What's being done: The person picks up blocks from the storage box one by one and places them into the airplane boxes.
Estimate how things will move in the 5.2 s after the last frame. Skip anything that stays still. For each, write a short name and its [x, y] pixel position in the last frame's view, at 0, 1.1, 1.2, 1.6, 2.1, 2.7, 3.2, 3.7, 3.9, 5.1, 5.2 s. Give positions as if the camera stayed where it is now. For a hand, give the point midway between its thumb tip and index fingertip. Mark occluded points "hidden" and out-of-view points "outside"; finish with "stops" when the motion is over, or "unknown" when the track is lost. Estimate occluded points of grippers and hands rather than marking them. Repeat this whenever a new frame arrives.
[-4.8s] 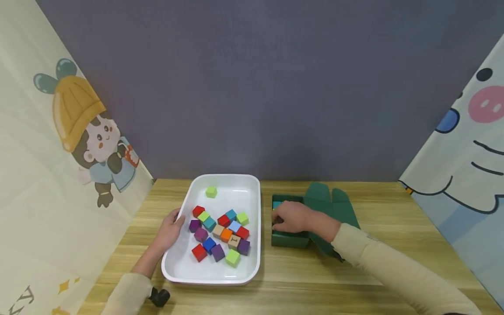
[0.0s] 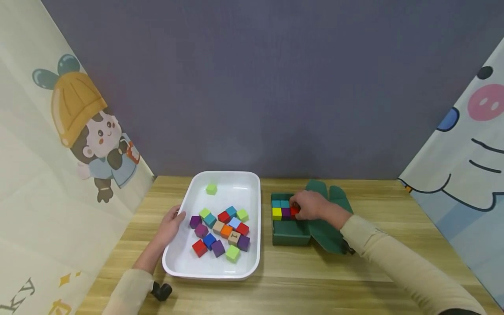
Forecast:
red cube: [224, 218] [224, 218] [224, 218] [224, 218] [224, 218] [218, 216] [247, 199] [282, 204] [284, 213] [277, 220] [277, 220]
right hand: [297, 215] [291, 212] [283, 211] [240, 219] [220, 221] [219, 221] [245, 204] [280, 206] [284, 217] [274, 219] [274, 218]

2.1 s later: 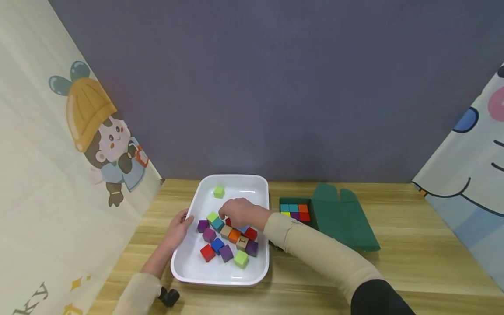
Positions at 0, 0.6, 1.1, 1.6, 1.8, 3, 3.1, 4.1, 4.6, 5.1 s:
red cube: [228, 222] [226, 220] [256, 203] [291, 208] [293, 217] [286, 224] stops
right hand: [229, 225] [227, 225] [254, 208] [290, 210] [293, 221] [284, 223] [284, 222] [282, 222] [246, 215] [236, 220]

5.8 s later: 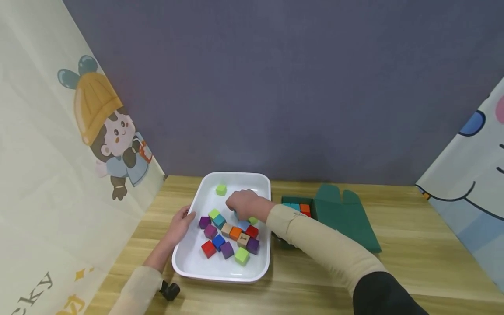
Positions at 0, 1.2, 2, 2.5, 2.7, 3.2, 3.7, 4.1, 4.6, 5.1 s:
teal cube: [236, 214] [292, 212] [295, 220] [295, 224] [295, 224] hidden hidden hidden [298, 222] [298, 222]
right hand: [237, 217] [296, 215] [300, 222] [298, 226] [298, 226] [293, 224] [253, 221] [222, 226] [218, 226] [218, 225]

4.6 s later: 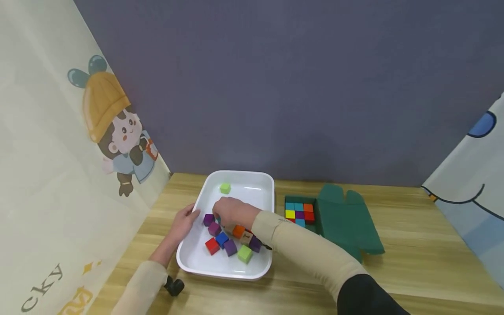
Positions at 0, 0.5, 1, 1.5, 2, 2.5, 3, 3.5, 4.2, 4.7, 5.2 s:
teal cube: [218, 220] [224, 215] [230, 209] [295, 205] [311, 218] [310, 221] stops
right hand: [221, 224] [221, 223] [231, 213] [296, 208] [315, 218] [314, 222] [314, 225] [312, 225] [242, 212] [217, 213] [225, 206]

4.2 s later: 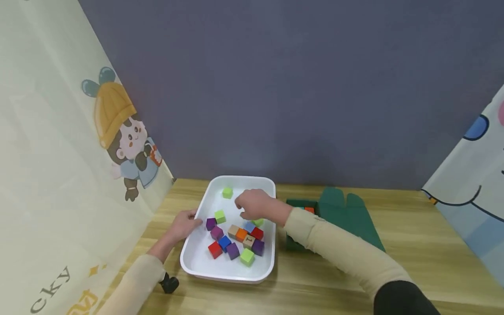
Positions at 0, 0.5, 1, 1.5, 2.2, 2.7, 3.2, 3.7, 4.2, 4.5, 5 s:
light green cube: [220, 217] [218, 217] [223, 207] [268, 204] [296, 231] [293, 232] [291, 233] stops
right hand: [243, 216] [219, 217] [226, 210] [267, 209] [301, 232] [296, 231] [296, 233] [297, 237] [298, 238] [300, 231] [300, 232]

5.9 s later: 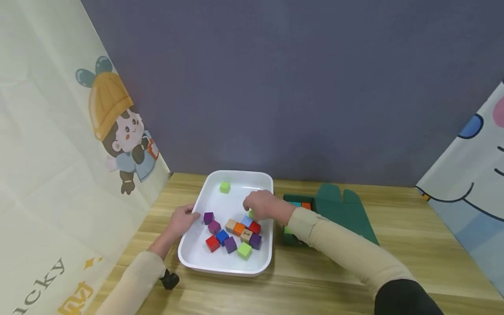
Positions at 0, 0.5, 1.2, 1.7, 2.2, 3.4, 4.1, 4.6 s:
light green cube: [251, 214] [250, 215] [254, 209] [265, 210] [288, 210] [297, 227] stops
right hand: [253, 216] [253, 218] [256, 212] [271, 213] [290, 212] [303, 230] [301, 233] [299, 231]

